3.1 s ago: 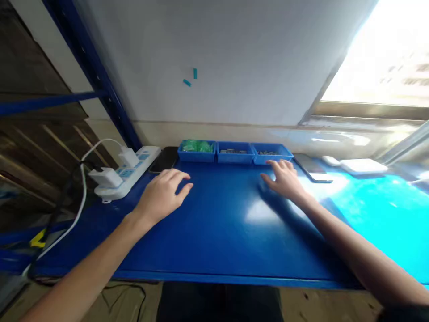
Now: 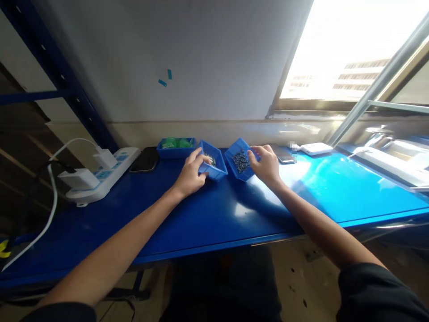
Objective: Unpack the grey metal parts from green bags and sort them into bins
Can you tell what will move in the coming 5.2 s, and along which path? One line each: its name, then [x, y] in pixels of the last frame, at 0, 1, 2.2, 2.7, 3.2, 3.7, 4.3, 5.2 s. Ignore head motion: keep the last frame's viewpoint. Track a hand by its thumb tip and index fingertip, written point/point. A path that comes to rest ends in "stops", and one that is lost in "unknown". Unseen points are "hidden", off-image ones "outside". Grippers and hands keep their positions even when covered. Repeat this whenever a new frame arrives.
blue plastic bin: [212, 161] [211, 163] [198, 148] [214, 138] [220, 147] [215, 142] [216, 141] [214, 146]
blue plastic bin: [241, 159] [242, 166] [239, 162] [255, 142] [252, 144] [248, 142] stops
pile of grey metal cylinders: [210, 160] hidden [217, 179] stops
pile of small dark metal screws: [241, 162] [231, 182] [241, 179] stops
left hand: [207, 172]/[210, 165] [223, 176]/[212, 156] [203, 166]/[203, 147] [203, 126]/[199, 126] [212, 132]/[210, 131] [209, 146]/[215, 141] [209, 143]/[214, 139] [213, 150]/[219, 148]
right hand: [249, 152]/[249, 149] [239, 168]/[250, 153] [246, 172]/[240, 159] [264, 137]/[274, 134] [265, 138]/[267, 138] [239, 153]/[235, 153] [231, 151]/[232, 156] [236, 151]/[238, 148]

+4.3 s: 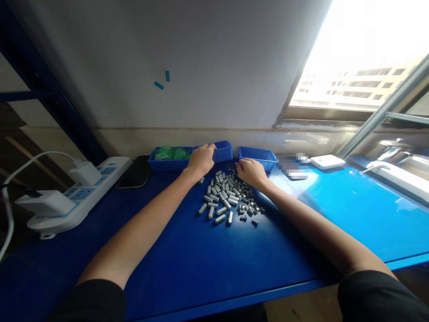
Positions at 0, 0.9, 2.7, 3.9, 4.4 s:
bunch of green plastic bags: [172, 154] [172, 154] hidden [177, 131] [223, 186]
left hand: [210, 154]/[216, 149] [215, 162]/[221, 159] unknown
right hand: [235, 164]/[236, 168] [240, 163]/[242, 159] [238, 179]/[237, 176] [239, 178]/[238, 175] [238, 178]/[237, 168]

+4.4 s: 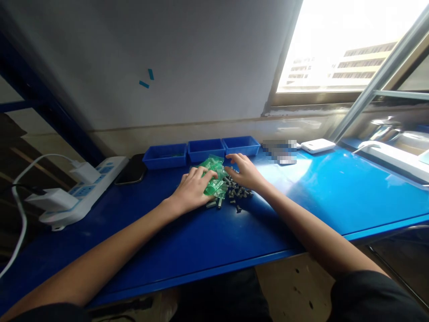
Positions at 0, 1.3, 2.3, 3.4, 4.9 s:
bunch of green plastic bags: [214, 176] [203, 185] [215, 194] [206, 193] [205, 198]
left hand: [213, 194]/[216, 177] [194, 157]/[194, 144] [207, 215]/[211, 200] [195, 170]/[200, 173] [177, 161]/[176, 149]
right hand: [226, 168]/[225, 158] [212, 154]/[215, 145] [213, 163]/[213, 160] [205, 164]/[205, 162] [221, 156]/[223, 147]

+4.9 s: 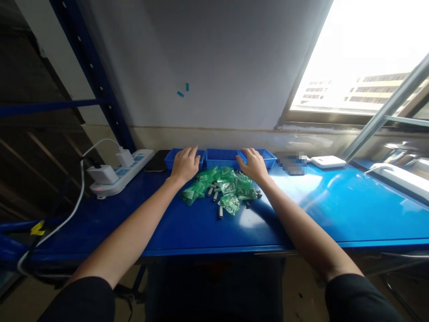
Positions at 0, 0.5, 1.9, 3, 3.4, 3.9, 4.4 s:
small green plastic bag: hidden hidden hidden [219, 178] [224, 176] [212, 152] [210, 161]
left hand: [200, 157]/[200, 148] [208, 165]/[209, 155] [202, 153]/[197, 149] [217, 176]/[215, 176] [223, 173]/[223, 173] [218, 162]/[215, 158] [203, 159]/[206, 155]
right hand: [238, 157]/[240, 151] [239, 165]/[239, 156] [242, 160]/[240, 161] [226, 189]/[224, 177] [228, 179]/[220, 175] [210, 145]/[211, 155] [216, 166]/[204, 158]

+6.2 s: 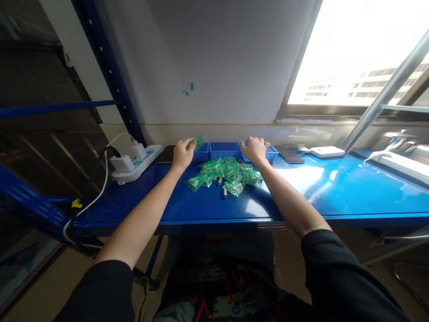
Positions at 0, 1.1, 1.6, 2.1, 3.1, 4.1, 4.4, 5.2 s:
small green plastic bag: hidden hidden [212, 160] [219, 153] [213, 155] stops
left hand: [196, 143]/[197, 141] [204, 147]/[196, 136] [212, 161]/[207, 158] [218, 162]/[217, 158] [214, 147]/[217, 152] [209, 146]/[209, 152] [216, 155]/[214, 153] [213, 154]/[216, 150]
right hand: [240, 142]/[244, 146] [229, 146]/[230, 145] [217, 152]/[220, 152] [220, 152]/[221, 145] [224, 155]/[213, 148] [219, 157]/[208, 152] [218, 147]/[215, 157] [218, 146]/[214, 155]

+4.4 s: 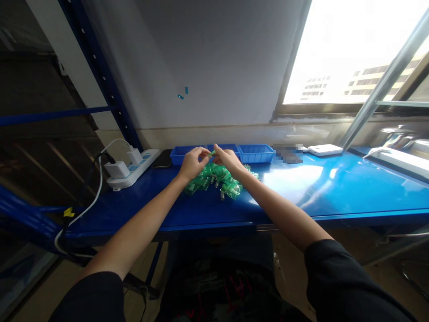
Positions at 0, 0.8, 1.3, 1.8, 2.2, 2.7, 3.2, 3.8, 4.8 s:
small green plastic bag: [211, 155] [209, 155] [205, 160] [211, 158] [202, 158] [197, 149] hidden hidden hidden
small green plastic bag: hidden hidden hidden hidden hidden hidden [204, 169] [210, 155] [206, 160]
left hand: [212, 157]/[210, 155] [208, 156]/[211, 152] [203, 148]/[205, 157] [210, 156]/[214, 152] [203, 150]/[205, 159] [196, 143]/[195, 150] [202, 171]/[199, 167] [211, 156]/[205, 153] [204, 149]/[207, 158]
right hand: [213, 149]/[211, 159] [213, 148]/[209, 157] [214, 162]/[202, 152] [214, 148]/[211, 156] [213, 158]/[205, 156] [215, 156]/[207, 152] [215, 157]/[210, 155] [216, 148]/[215, 152] [214, 156]/[206, 157]

